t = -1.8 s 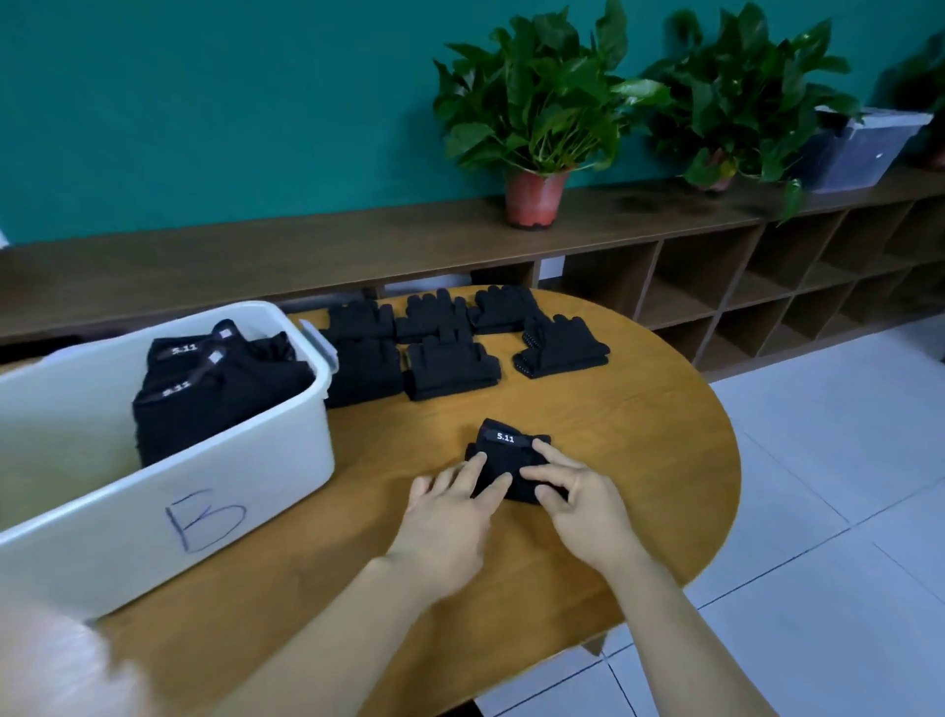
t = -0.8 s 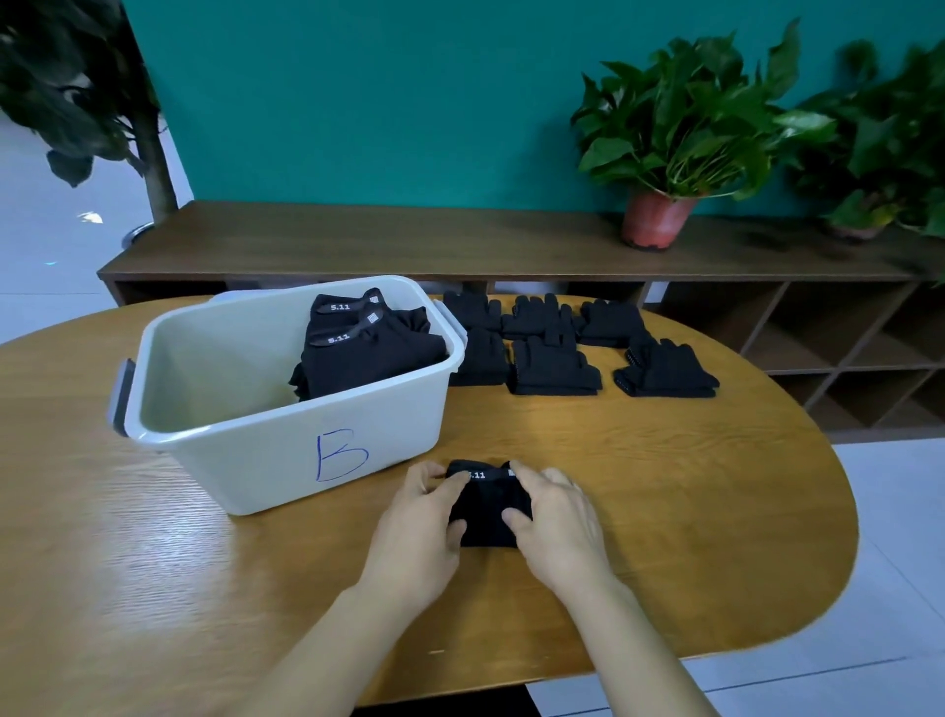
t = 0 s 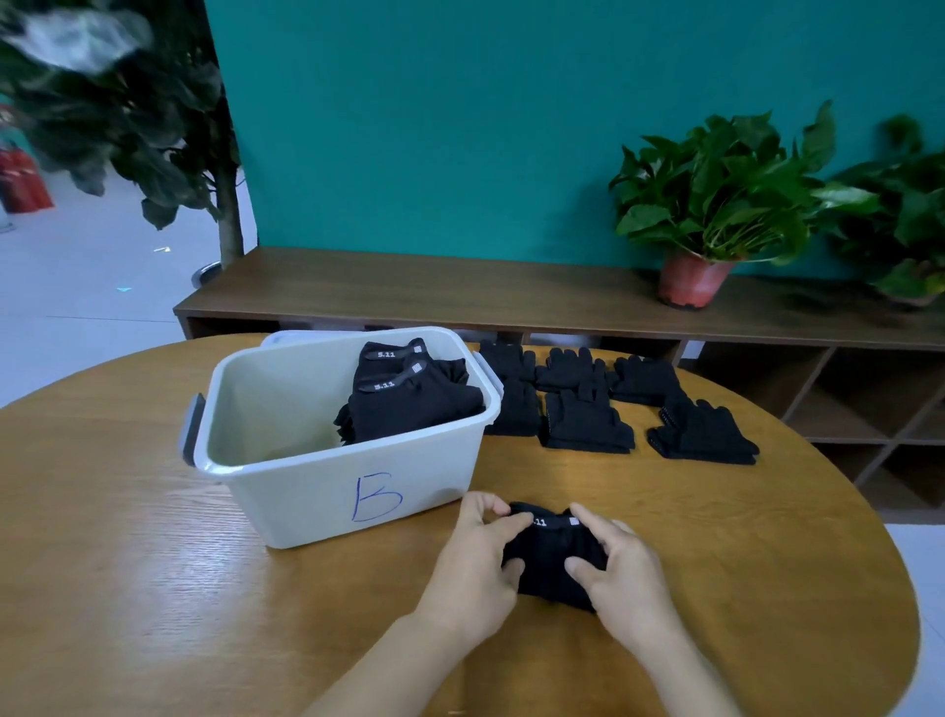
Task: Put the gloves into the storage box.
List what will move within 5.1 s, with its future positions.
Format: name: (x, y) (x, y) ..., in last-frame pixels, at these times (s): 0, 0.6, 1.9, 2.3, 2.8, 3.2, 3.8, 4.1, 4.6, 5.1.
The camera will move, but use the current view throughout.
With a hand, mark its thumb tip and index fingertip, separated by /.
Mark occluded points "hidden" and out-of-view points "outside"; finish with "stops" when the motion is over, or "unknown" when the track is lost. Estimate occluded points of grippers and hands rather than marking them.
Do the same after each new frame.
black gloves with 5.11 logo: (551, 554) (494, 344) (406, 354) (405, 354) (403, 374) (407, 364) (382, 352) stops
left hand: (517, 552)/(532, 504) (460, 349)/(467, 303) (399, 366)/(407, 337) (398, 378)/(402, 340) (414, 409)/(399, 363) (407, 401)/(399, 348) (378, 448)/(360, 377) (369, 442)/(346, 370) (429, 417)/(411, 351) (581, 449)/(570, 399)
right hand: (571, 560)/(571, 500) (520, 340)/(515, 284) (428, 357)/(412, 357) (429, 359)/(400, 346) (425, 391)/(409, 374) (432, 384)/(414, 355) (452, 377)/(458, 364) (438, 369)/(436, 382) (484, 374)/(478, 351) (598, 426)/(592, 404)

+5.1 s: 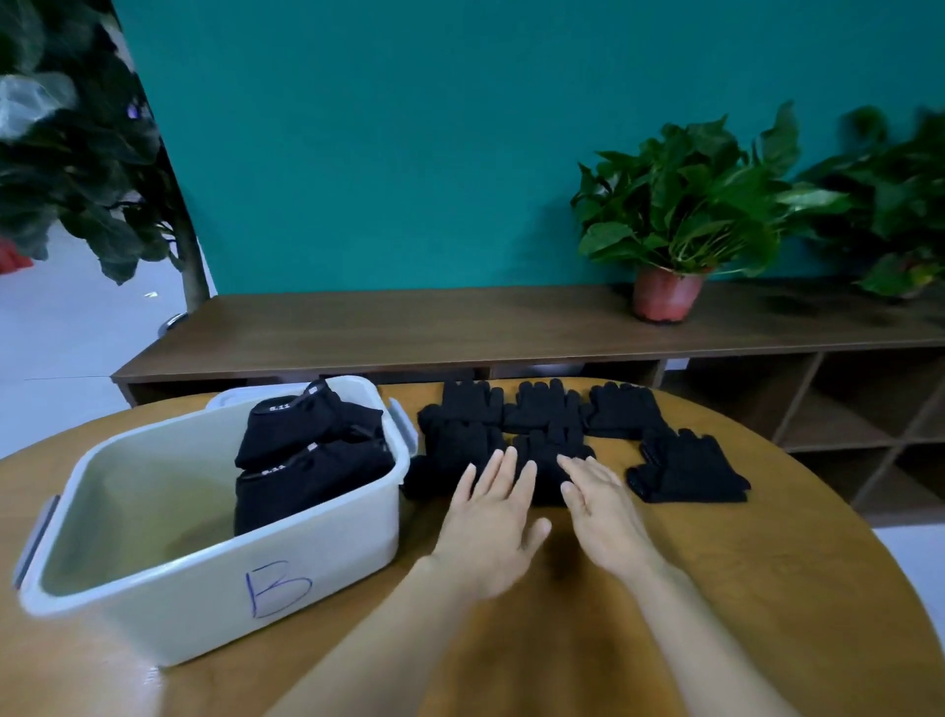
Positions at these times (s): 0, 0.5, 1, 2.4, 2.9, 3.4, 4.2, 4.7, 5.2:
pair of black gloves: (447, 458) (464, 456) (483, 528) outside outside outside outside outside outside
pair of black gloves: (551, 463) (561, 458) (597, 525) (642, 655) stops
left hand: (545, 512)/(531, 452) (528, 469)/(503, 441) (550, 550)/(532, 509) outside/(407, 633) (341, 691)/(330, 634) (356, 677)/(338, 678) (347, 683)/(332, 645) (354, 677)/(330, 675) (355, 701)/(341, 672)
right hand: (566, 478)/(560, 450) (538, 468)/(532, 442) (577, 535)/(562, 498) (420, 701)/(412, 627) (378, 706)/(387, 599) outside/(369, 604) outside/(342, 632) outside/(350, 676) outside/(351, 697)

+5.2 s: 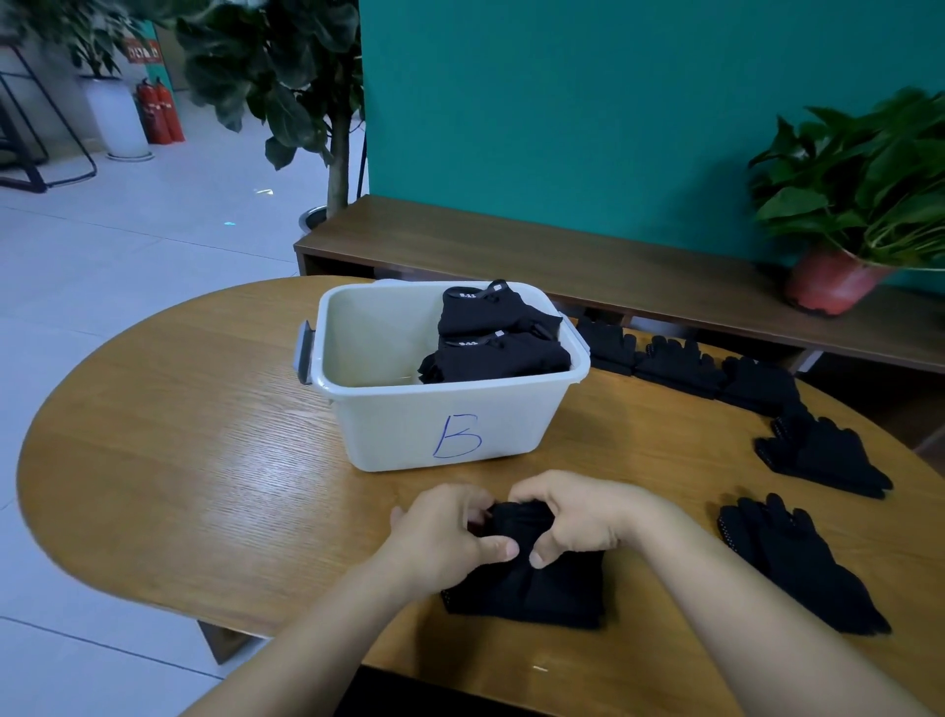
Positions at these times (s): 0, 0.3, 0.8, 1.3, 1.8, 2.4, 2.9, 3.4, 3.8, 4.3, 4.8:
white plastic storage box marked B: (447, 377) (447, 377) (447, 377) (461, 359) (468, 372) (465, 389) (442, 392) (443, 395) (444, 390) (447, 383) (450, 384)
pair of black gloves: (527, 569) (559, 514) (491, 284) (464, 240) (477, 266) (404, 306) (384, 379) (391, 420) (396, 425) (399, 410) (396, 408)
left hand: (522, 536)/(503, 515) (555, 492)/(543, 452) (346, 234)/(350, 283) (351, 343)/(352, 327) (360, 329)/(363, 294) (332, 338)/(342, 302) (333, 344)/(337, 302) (334, 350)/(338, 305) (335, 350)/(340, 306) (338, 342)/(343, 303) (340, 341)/(345, 303)
right hand: (531, 561)/(520, 533) (557, 500)/(535, 466) (503, 280)/(476, 254) (478, 236)/(457, 221) (487, 263)/(461, 245) (418, 309)/(393, 284) (394, 362)/(366, 357) (403, 401)/(350, 398) (402, 398)/(350, 405) (401, 387)/(344, 380) (419, 399)/(368, 394)

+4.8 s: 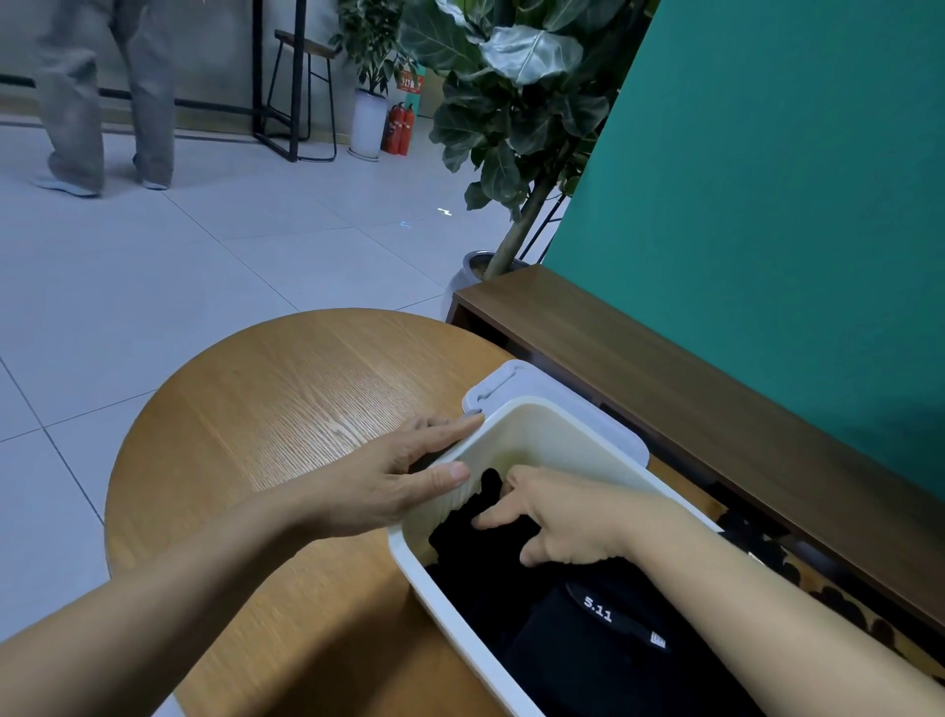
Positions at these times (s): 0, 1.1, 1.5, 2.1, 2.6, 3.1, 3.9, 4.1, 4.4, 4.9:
white plastic storage box marked B: (569, 584) (573, 609) stops
pair of black gloves: (487, 554) (510, 550) stops
left hand: (466, 464)/(488, 413) (489, 452)/(498, 419) (592, 477)/(582, 423) outside outside outside outside outside outside outside
right hand: (515, 553)/(463, 513) (624, 478)/(582, 466) outside/(792, 660) outside outside outside outside outside outside outside

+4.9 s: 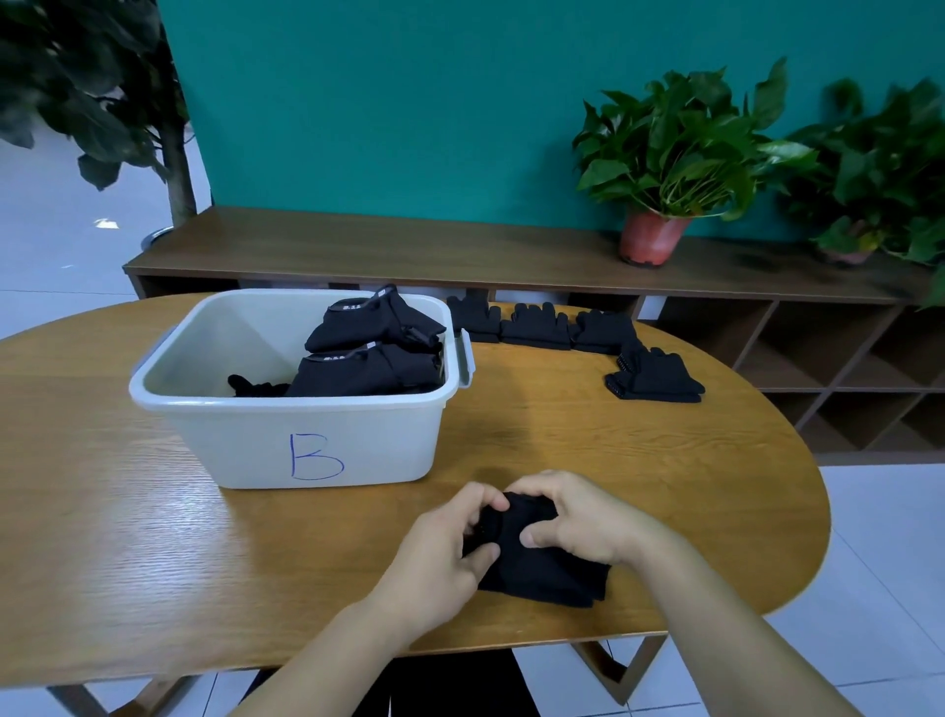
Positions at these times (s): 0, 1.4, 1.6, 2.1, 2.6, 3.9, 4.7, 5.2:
white plastic storage box marked B: (306, 389) (306, 389) (301, 355) (286, 366) (277, 357) (278, 364) (297, 371) (297, 371)
pair of black gloves: (534, 551) (244, 258) (237, 281) (235, 342) (236, 366) (230, 381) (258, 369) (258, 369)
left hand: (496, 546)/(512, 509) (163, 353)/(173, 304) (165, 339)/(176, 301) (166, 340)/(183, 315) (163, 355)/(161, 313) (155, 381)/(145, 331) (170, 367)/(163, 320) (187, 344)/(177, 307)
right hand: (518, 533)/(493, 504) (256, 268)/(216, 264) (246, 299)/(195, 287) (239, 355)/(192, 353) (246, 375)/(204, 380) (280, 372)/(227, 374) (285, 391)/(242, 407) (326, 278)/(294, 259)

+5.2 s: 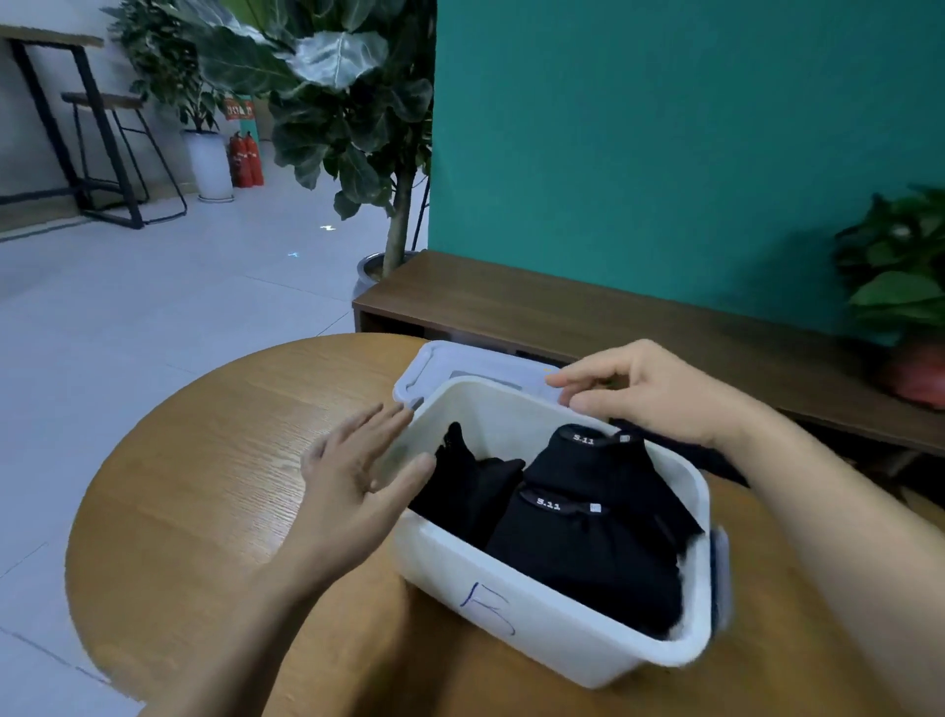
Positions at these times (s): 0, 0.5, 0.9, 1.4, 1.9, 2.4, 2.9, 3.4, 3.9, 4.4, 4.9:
pair of black gloves: hidden (674, 433) (674, 433) (674, 433) (674, 433) (679, 432) (704, 506) (764, 666) outside outside outside
pair of black gloves: hidden (760, 463) (760, 463) (760, 463) (760, 463) (764, 461) (800, 544) outside outside outside outside
left hand: (430, 459)/(423, 405) (552, 608)/(507, 448) (581, 594)/(524, 438) (935, 610)/(892, 528) (768, 468)/(744, 426) (727, 464)/(702, 437) (771, 559)/(735, 517) outside/(824, 691) outside/(752, 664) outside (663, 709)/(635, 652)
right hand: (570, 405)/(545, 382) (680, 506)/(703, 464) (676, 476)/(683, 441) (891, 592)/(879, 552) (812, 500)/(814, 466) (758, 483)/(754, 458) (807, 579)/(793, 539) outside outside outside outside

